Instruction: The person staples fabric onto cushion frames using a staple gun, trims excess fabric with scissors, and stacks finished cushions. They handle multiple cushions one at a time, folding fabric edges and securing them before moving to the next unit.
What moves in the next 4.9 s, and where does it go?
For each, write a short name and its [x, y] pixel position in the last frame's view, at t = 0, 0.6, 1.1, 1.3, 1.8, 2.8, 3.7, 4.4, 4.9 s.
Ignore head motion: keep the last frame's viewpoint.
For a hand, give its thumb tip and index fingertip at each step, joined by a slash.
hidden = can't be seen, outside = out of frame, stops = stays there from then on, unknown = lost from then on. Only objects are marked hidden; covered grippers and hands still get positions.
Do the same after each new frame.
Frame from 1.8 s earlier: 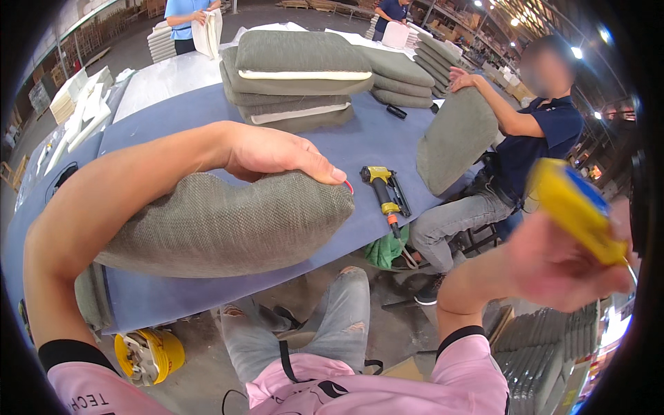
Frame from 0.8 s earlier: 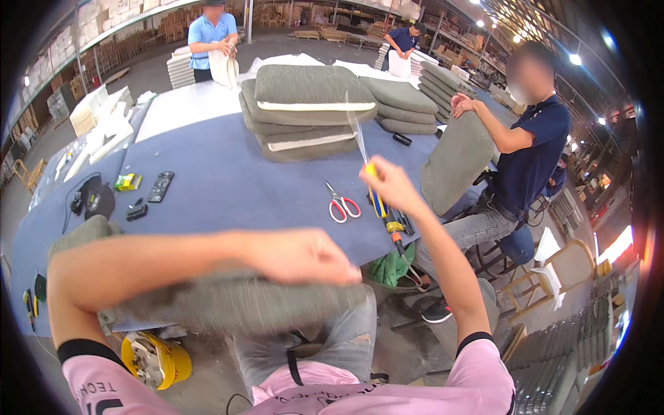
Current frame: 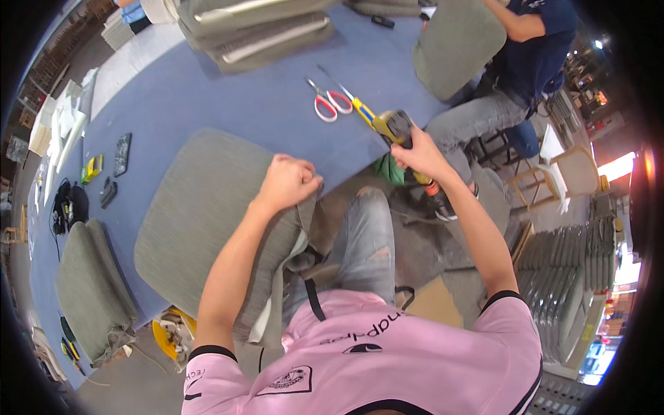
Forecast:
yellow and black staple gun: [400, 137] [348, 207] [355, 221] [348, 193] [384, 102] stops
left hand: [318, 181]/[302, 187] [319, 172]/[301, 183] [326, 178]/[316, 187] [316, 165]/[311, 164] unknown
right hand: [389, 148]/[393, 134] [346, 220]/[349, 194] [349, 235]/[351, 205] [346, 208]/[348, 185] [359, 116]/[375, 94] [361, 116]/[369, 101] stops

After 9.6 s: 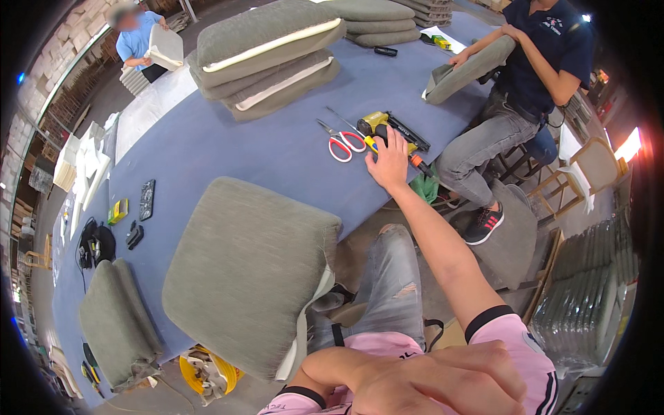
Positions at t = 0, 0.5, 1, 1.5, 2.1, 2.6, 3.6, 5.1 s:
left hand: outside outside outside [392, 385]/[422, 371] [438, 303]/[446, 296] [400, 412]/outside [492, 411]/outside [424, 295]/[447, 278]

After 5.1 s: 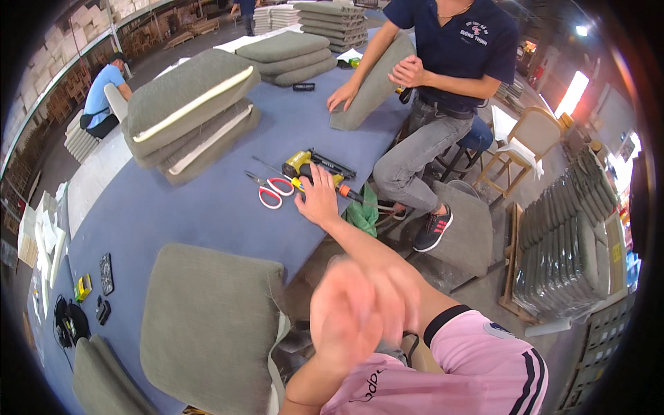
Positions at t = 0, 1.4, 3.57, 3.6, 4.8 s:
left hand: [331, 327]/[358, 306] [239, 224]/[241, 221] [239, 230]/[241, 233] [237, 230]/[240, 233] [448, 201]/[432, 200]
right hand: [298, 195]/[302, 177] [520, 378]/[470, 398] [354, 269]/[363, 277] [356, 279]/[364, 286] [394, 342]/[397, 341]

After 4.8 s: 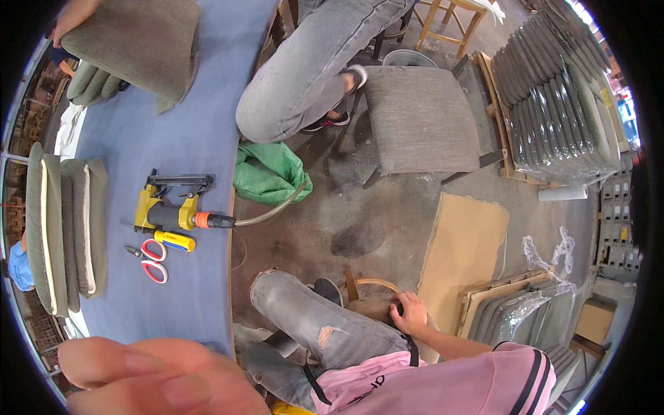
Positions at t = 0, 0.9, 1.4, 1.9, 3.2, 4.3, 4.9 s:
left hand: outside [176, 392]/[175, 376] [176, 379]/[164, 366] [183, 373]/[172, 364] [184, 376]/[179, 369] [184, 375]/[180, 369] [188, 371]/[177, 366]
right hand: [391, 307]/[394, 301] [393, 298]/[393, 294] outside unknown

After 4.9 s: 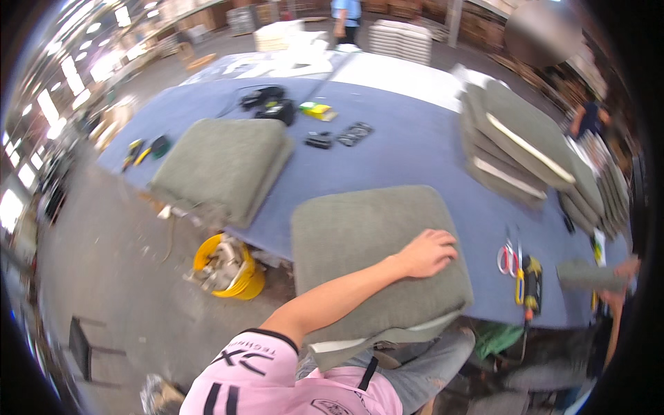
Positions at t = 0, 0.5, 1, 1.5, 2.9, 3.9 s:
gray-green fabric cushion: [379, 265] [379, 265] [379, 265] [379, 265] [454, 278] [443, 225]
left hand: [439, 263]/[447, 255] [275, 276]/[274, 269] [334, 329]/[333, 323] [330, 343]/[331, 333] [408, 305]/[404, 246] [402, 222]/[387, 204]
right hand: [451, 355]/[448, 355] [474, 360]/[472, 358] [539, 329]/[509, 291] outside [561, 258]/[537, 250] [469, 250]/[488, 241]

